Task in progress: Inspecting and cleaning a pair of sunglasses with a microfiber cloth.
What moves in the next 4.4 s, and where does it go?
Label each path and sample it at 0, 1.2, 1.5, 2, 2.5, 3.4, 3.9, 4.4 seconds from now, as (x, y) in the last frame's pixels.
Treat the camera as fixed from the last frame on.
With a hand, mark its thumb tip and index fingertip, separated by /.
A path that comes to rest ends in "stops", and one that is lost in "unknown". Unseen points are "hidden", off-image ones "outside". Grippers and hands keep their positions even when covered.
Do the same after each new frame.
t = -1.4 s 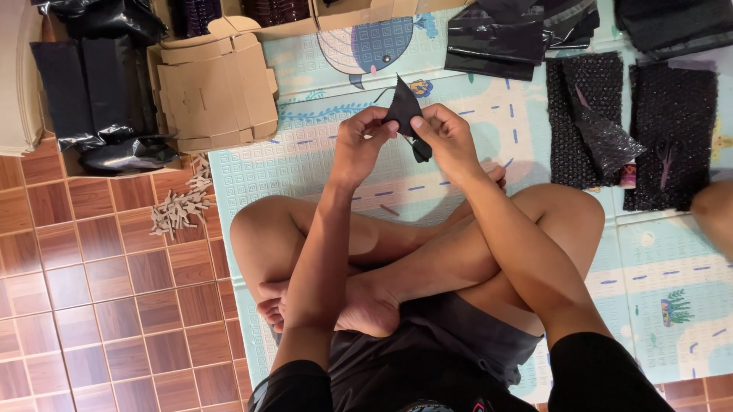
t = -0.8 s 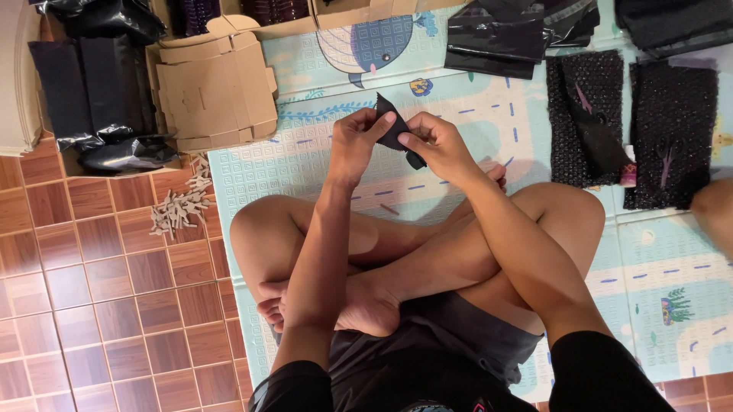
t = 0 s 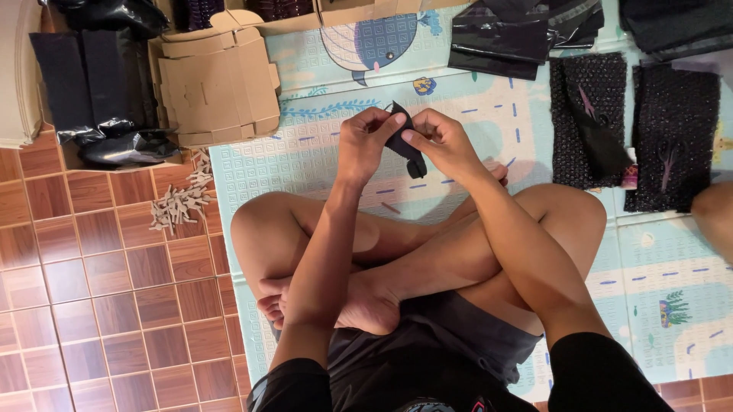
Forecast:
black sunglasses: (410, 152) (413, 149) (411, 154) (415, 135) (390, 123) (370, 120) stops
black microfiber cloth: (401, 130) (410, 119) (414, 135) (418, 129) (374, 96) (349, 96) (360, 99) (352, 102)
left hand: (403, 115)/(398, 126) (408, 122)/(404, 126) (413, 132)/(412, 132) (416, 128)/(407, 130) (365, 99)/(369, 102) (339, 87)/(347, 97) (362, 93)/(363, 94) (331, 87)/(342, 92)
right hand: (406, 134)/(409, 137) (412, 126)/(416, 133) (419, 116)/(417, 129) (427, 109)/(431, 120) (403, 129)/(401, 127) (402, 135)/(397, 143) (405, 137)/(399, 145) (398, 141)/(398, 154)

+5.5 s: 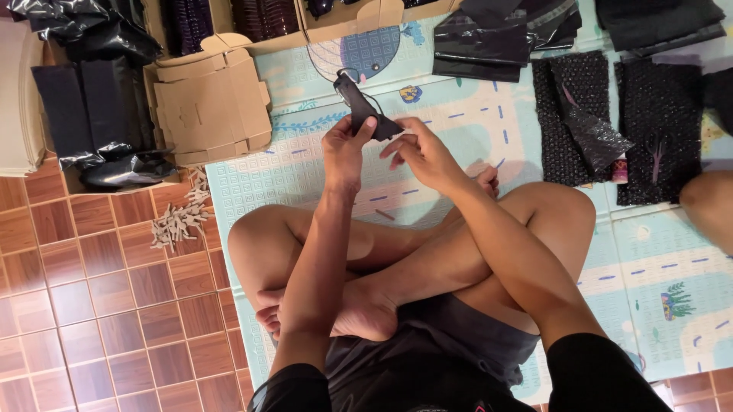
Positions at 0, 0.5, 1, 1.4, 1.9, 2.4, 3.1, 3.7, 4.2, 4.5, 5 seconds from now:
black sunglasses: (362, 108) (411, 121) (415, 98) (430, 95) (435, 97) (414, 104) (378, 121) (374, 119) (378, 115) (395, 121) (379, 117)
black microfiber cloth: (369, 117) (402, 140) (404, 115) (421, 111) (421, 117) (408, 130) (393, 142) (394, 135) (397, 135) (405, 146) (390, 136)
left hand: (372, 119)/(370, 116) (408, 151)/(392, 127) (401, 134)/(392, 135) (410, 138)/(407, 136) (405, 131)/(408, 142) (374, 116)/(398, 111) (385, 122)/(395, 126) (378, 119)/(384, 113) (384, 121)/(389, 117) (400, 126)/(407, 127) (380, 124)/(384, 120)
right hand: (403, 144)/(389, 127) (410, 123)/(416, 134) (407, 124)/(415, 122) (426, 110)/(425, 119) (429, 110)/(423, 115) (409, 134)/(409, 138) (385, 153)/(397, 153) (400, 134)/(409, 155) (391, 145)/(398, 148) (408, 140)/(412, 152) (391, 141)/(392, 148)

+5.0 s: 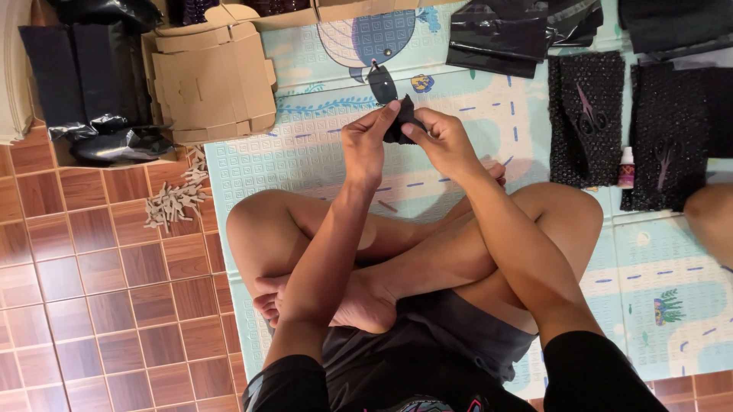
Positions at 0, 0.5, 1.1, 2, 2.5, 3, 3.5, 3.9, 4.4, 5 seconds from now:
black sunglasses: (392, 102) (390, 103) (380, 112) (408, 97) (397, 107) (404, 107) (393, 107) (387, 106) (380, 97) (403, 111)
black microfiber cloth: (402, 124) (408, 125) (399, 133) (411, 123) (405, 128) (421, 118) (407, 130) (400, 129) (400, 122) (432, 93)
left hand: (392, 110)/(395, 106) (397, 104)/(404, 105) (404, 113)/(399, 115) (401, 115)/(401, 120) (402, 118)/(408, 116) (407, 119)/(416, 117) (397, 105)/(408, 135) (384, 104)/(396, 137) (387, 109)/(395, 100) (409, 122)/(414, 130)
right hand: (403, 129)/(404, 136) (404, 124)/(421, 142) (407, 135)/(409, 144) (417, 129)/(419, 137) (415, 130)/(413, 138) (415, 117)/(414, 132) (400, 139)/(398, 133) (396, 131)/(400, 131) (403, 132)/(406, 138) (450, 94)/(444, 99)

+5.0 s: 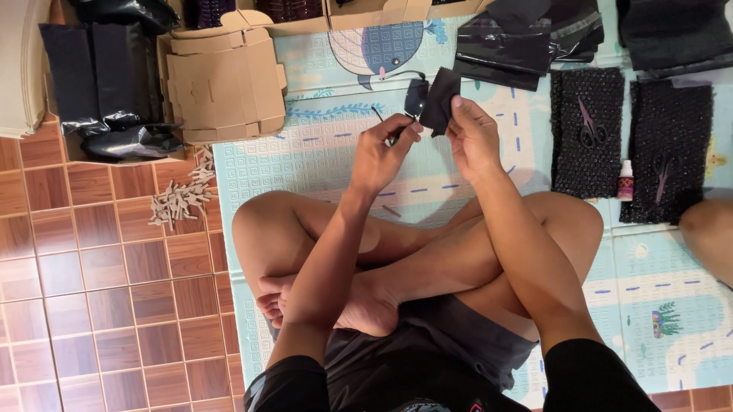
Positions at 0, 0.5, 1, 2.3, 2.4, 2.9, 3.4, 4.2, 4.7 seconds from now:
black sunglasses: (411, 116) (416, 122) (415, 128) (427, 142) (424, 144) (421, 147) (420, 145) (421, 144) (412, 158)
black microfiber cloth: (440, 100) (434, 99) (435, 111) (427, 111) (424, 113) (420, 118) (408, 120) (423, 142) (414, 134)
left hand: (417, 127)/(423, 135) (415, 134)/(421, 139) (413, 138)/(413, 125) (387, 101)/(397, 109) (400, 106)/(404, 111) (406, 112)/(406, 127) (401, 114)/(400, 119) (427, 135)/(421, 136) (413, 124)/(409, 125)
right hand: (457, 101)/(451, 106) (453, 102)/(440, 107) (430, 123)/(440, 107) (425, 124)/(431, 122) (420, 128)/(429, 125) (417, 135)/(425, 129) (408, 141)/(416, 135) (438, 110)/(437, 130) (461, 93)/(451, 116)

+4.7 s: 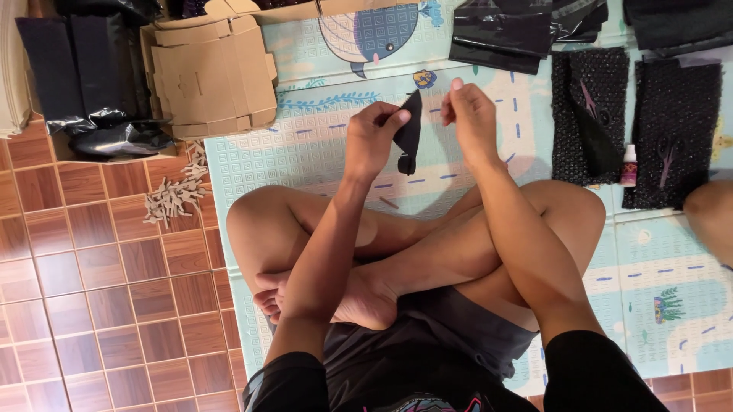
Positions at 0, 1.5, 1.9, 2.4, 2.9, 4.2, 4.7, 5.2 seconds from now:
black sunglasses: (407, 149) (417, 145) (415, 145) (417, 145) (413, 142) (412, 142) (408, 149) (419, 132)
black microfiber cloth: (408, 124) (407, 113) (407, 116) (406, 114) (402, 111) (407, 112) (411, 116) (428, 98)
left hand: (407, 114)/(403, 114) (406, 117)/(404, 122) (406, 119)/(403, 123) (401, 116)/(402, 122) (397, 113)/(399, 120) (403, 112)/(404, 118) (404, 113)/(403, 119) (419, 132)/(418, 133)
right hand: (457, 81)/(446, 104) (410, 126)/(418, 126) (410, 130)/(416, 128) (405, 137)/(415, 131) (407, 134)/(412, 133) (403, 134)/(415, 131) (411, 118)/(417, 126) (433, 101)/(434, 111)

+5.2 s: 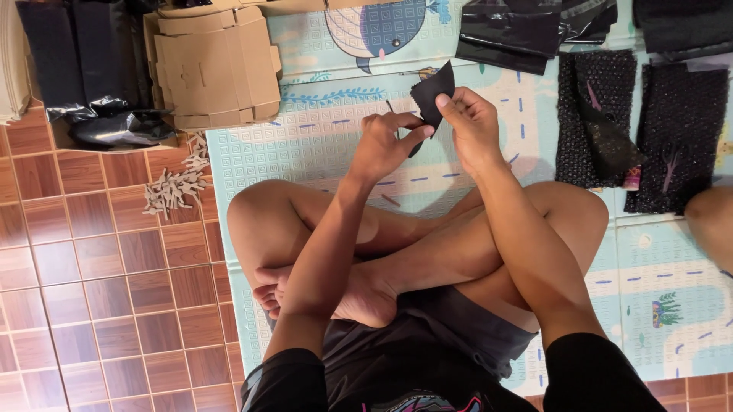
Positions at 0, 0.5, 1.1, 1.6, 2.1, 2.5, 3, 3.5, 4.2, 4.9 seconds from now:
black sunglasses: (424, 128) (427, 125) (434, 123) (429, 117) (434, 113) (448, 101) (451, 105) (451, 102) (446, 78) (425, 87)
black microfiber cloth: (434, 94) (441, 92) (451, 92) (449, 92) (458, 89) (474, 84) (476, 85) (478, 86) (446, 99) (434, 109)
left hand: (425, 128)/(423, 130) (425, 121)/(425, 115) (428, 127)/(432, 122) (426, 121)/(425, 114) (438, 137)/(430, 107) (421, 131)/(422, 120) (425, 129)/(421, 125) (423, 127)/(419, 121) (426, 125)/(414, 119) (392, 102)/(412, 97)
right hand: (439, 98)/(440, 107) (447, 92)/(446, 104) (450, 91)/(448, 98) (448, 96)/(453, 98) (461, 92)/(464, 89) (489, 78)/(481, 76) (474, 78)/(469, 80) (479, 77)/(475, 83) (437, 98)/(438, 101) (424, 109)/(426, 124)

